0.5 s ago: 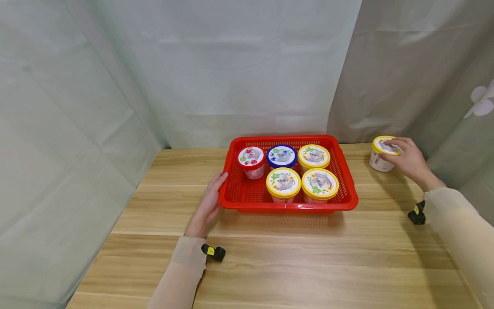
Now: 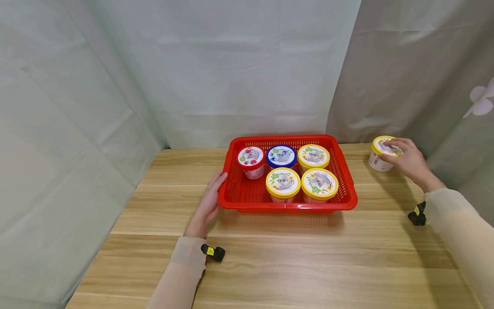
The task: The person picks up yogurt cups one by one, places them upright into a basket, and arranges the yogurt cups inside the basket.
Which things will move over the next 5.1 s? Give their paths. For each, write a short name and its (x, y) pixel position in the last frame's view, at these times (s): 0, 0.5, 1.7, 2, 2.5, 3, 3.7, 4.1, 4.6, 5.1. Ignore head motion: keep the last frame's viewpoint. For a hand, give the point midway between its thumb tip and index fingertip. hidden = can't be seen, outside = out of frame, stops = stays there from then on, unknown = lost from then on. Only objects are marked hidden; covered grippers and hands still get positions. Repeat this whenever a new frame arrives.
yogurt cup with yellow lid: (384, 154) (384, 152) (383, 139) (381, 138) (376, 134) (371, 131) (361, 126) (349, 126) (337, 126) (325, 127)
right hand: (375, 150) (375, 147) (374, 134) (372, 133) (366, 129) (360, 128) (352, 124) (339, 125) (327, 125) (314, 125)

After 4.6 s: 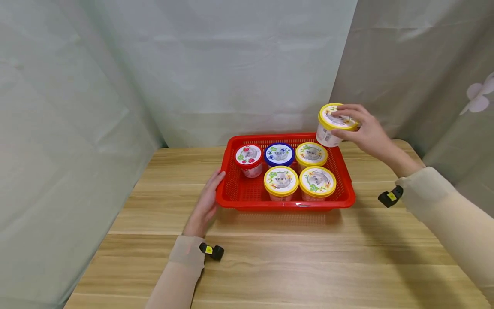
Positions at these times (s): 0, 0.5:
yogurt cup with yellow lid: (335, 124) (323, 125)
right hand: (325, 124) (312, 123)

